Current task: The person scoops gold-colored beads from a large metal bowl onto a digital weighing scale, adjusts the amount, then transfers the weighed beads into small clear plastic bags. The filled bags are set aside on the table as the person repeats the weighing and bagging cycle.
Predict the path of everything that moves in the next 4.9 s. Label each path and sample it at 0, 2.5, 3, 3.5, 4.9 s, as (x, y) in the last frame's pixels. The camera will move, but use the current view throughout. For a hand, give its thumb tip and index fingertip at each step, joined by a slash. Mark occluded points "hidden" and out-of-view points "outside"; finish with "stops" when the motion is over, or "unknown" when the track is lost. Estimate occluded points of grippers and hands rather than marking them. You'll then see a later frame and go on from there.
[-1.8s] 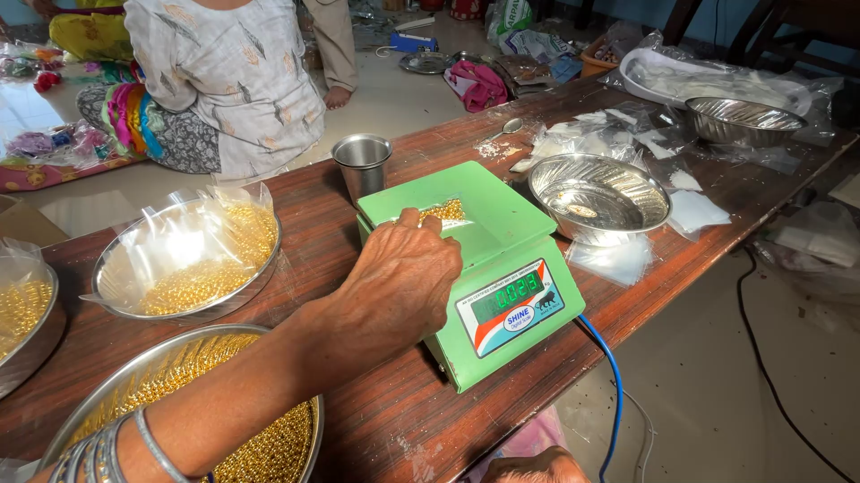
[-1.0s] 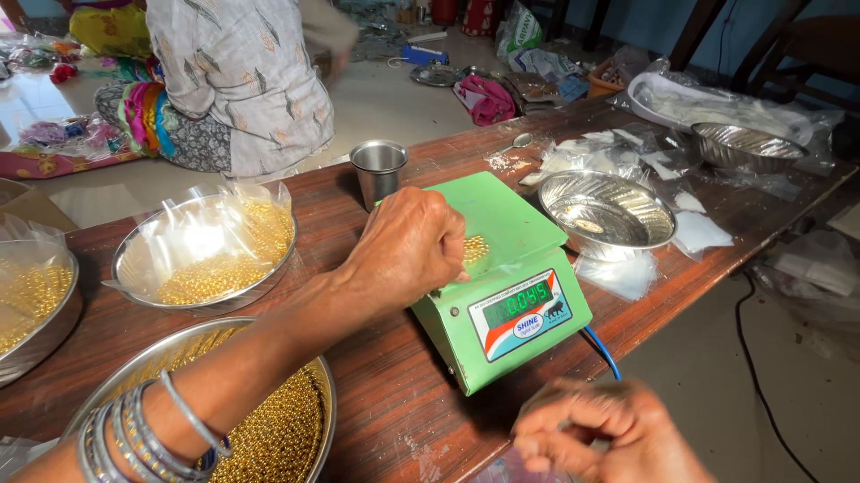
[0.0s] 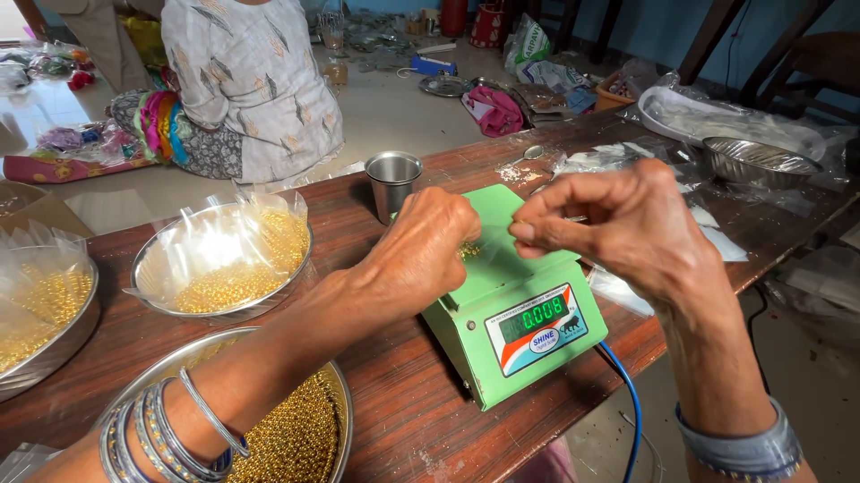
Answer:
small clear plastic bag of gold beads: (469, 248) (464, 239) (464, 239) (452, 239) (370, 284)
left hand: (450, 247)/(454, 243) (429, 346)/(452, 297) (466, 312)/(460, 214) (464, 282)/(445, 247) (358, 252)/(324, 269)

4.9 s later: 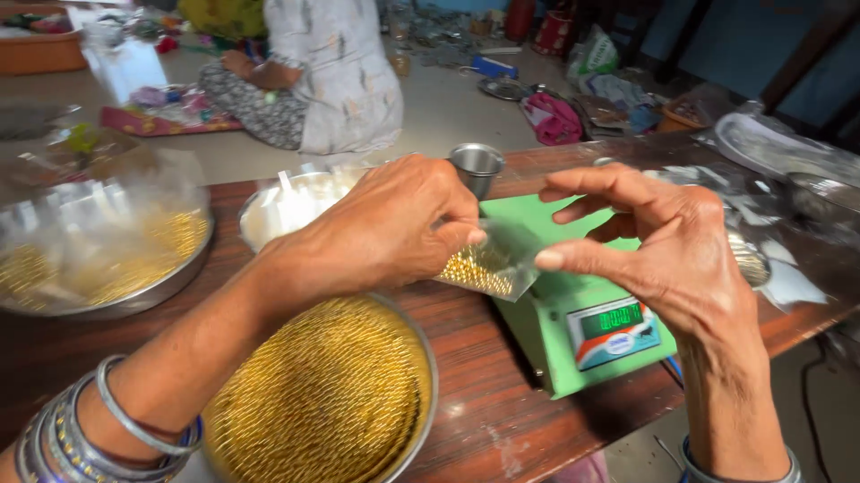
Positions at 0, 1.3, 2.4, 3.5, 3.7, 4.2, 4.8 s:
small clear plastic bag of gold beads: (484, 263) (433, 120) (348, 207) hidden hidden hidden hidden
small clear plastic bag: hidden hidden hidden (149, 443) (159, 432) (132, 434) (111, 473)
left hand: (476, 232)/(440, 243) (381, 202)/(373, 193) (350, 193)/(324, 200) (135, 286)/(137, 303) (115, 290)/(127, 306) (97, 287)/(132, 292) (47, 287)/(124, 296)
right hand: (543, 254)/(552, 186) (440, 136)/(452, 124) (354, 174)/(351, 161) outside outside/(127, 482) outside (205, 424)/(177, 396)

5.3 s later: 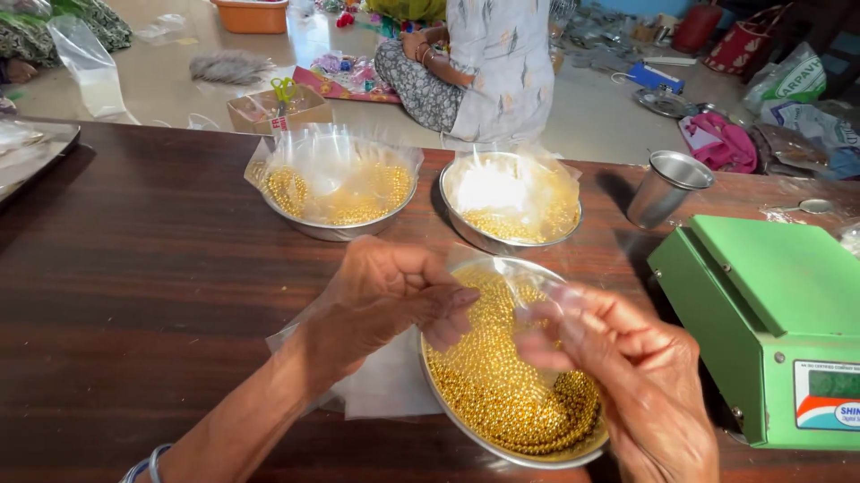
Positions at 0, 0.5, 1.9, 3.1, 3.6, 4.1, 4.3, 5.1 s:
small clear plastic bag: (503, 306) (532, 311) (492, 323) (465, 310) (450, 294) (417, 294) (515, 344) (526, 365)
left hand: (464, 302)/(469, 310) (484, 308)/(484, 318) (497, 371)/(486, 348) (428, 358)/(478, 291) (417, 287)/(416, 283) (381, 274)/(390, 282) (483, 319)/(487, 305) (516, 338)/(513, 329)
right hand: (578, 316)/(561, 296) (561, 350)/(559, 360) (515, 387)/(539, 295) outside/(639, 471) (697, 460)/(738, 434) (681, 457)/(717, 429) (738, 460)/(737, 423) (566, 393)/(540, 347)

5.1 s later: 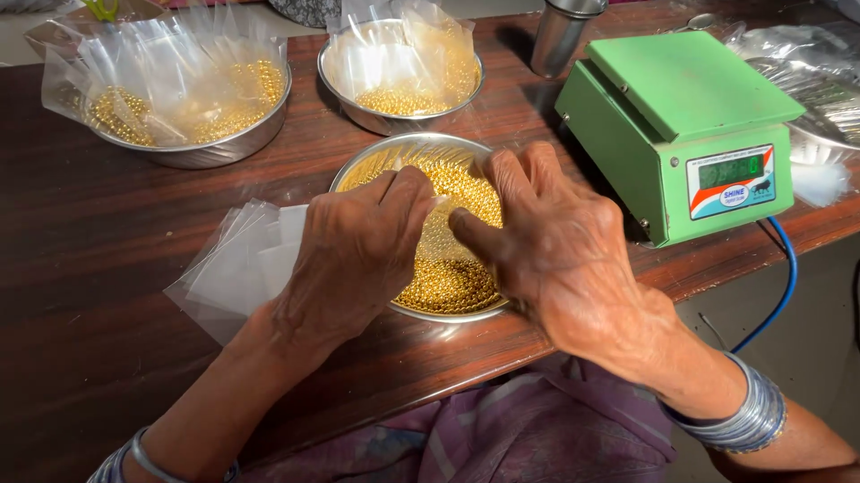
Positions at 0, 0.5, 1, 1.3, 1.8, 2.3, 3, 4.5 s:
small clear plastic bag: (441, 228) (452, 200) (431, 203) (430, 208) (405, 195) (393, 175) (434, 191) (403, 195)
left hand: (425, 203)/(419, 193) (433, 238)/(437, 228) (398, 209)/(433, 167) (401, 218)/(426, 164) (368, 201)/(383, 130) (362, 171)/(368, 112) (400, 209)/(417, 155) (383, 192)/(371, 153)
right hand: (487, 245)/(451, 205) (505, 240)/(453, 196) (481, 241)/(439, 182) (447, 233)/(431, 181) (482, 239)/(474, 183) (410, 266)/(407, 234) (461, 164)/(461, 155) (431, 301)/(429, 255)

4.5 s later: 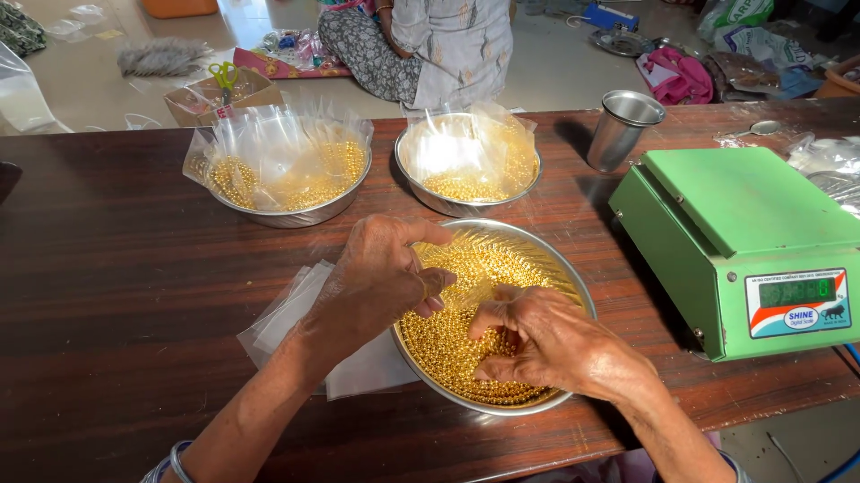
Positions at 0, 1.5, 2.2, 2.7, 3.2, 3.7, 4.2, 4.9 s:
small clear plastic bag: (464, 284) (483, 298) (491, 296) (512, 283) (514, 280) (510, 281) (518, 279) (513, 292)
left hand: (447, 281)/(439, 245) (473, 286)/(470, 263) (477, 265)/(472, 262) (471, 266)/(494, 281) (482, 265)/(516, 283) (493, 269)/(512, 261) (477, 262)/(515, 283) (490, 275)/(478, 307)
right hand: (479, 385)/(479, 339) (524, 258)/(515, 250) (509, 301)/(506, 294) (556, 274)/(546, 268) (557, 259)/(549, 254) (555, 270)/(547, 270) (568, 254)/(563, 252) (545, 285)/(542, 276)

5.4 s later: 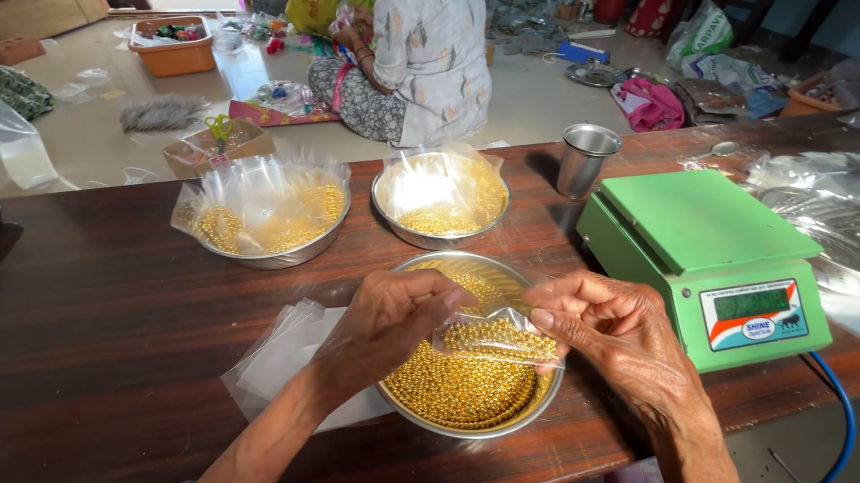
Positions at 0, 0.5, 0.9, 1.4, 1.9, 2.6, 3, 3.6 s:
small clear plastic bag: (497, 330) (496, 341) (519, 334) (540, 296) (642, 172) (662, 182) stops
left hand: (455, 298)/(472, 310) (461, 309)/(468, 311) (475, 309)/(481, 313) (514, 283)/(513, 297) (612, 177)/(586, 181) (656, 206)/(624, 188) (601, 239)/(581, 209) (460, 293)/(460, 274)
right hand: (536, 315)/(528, 308) (547, 344)/(541, 333) (571, 332)/(565, 325) (608, 293)/(594, 297) (688, 177)/(714, 174) (719, 189)/(736, 174) outside outside

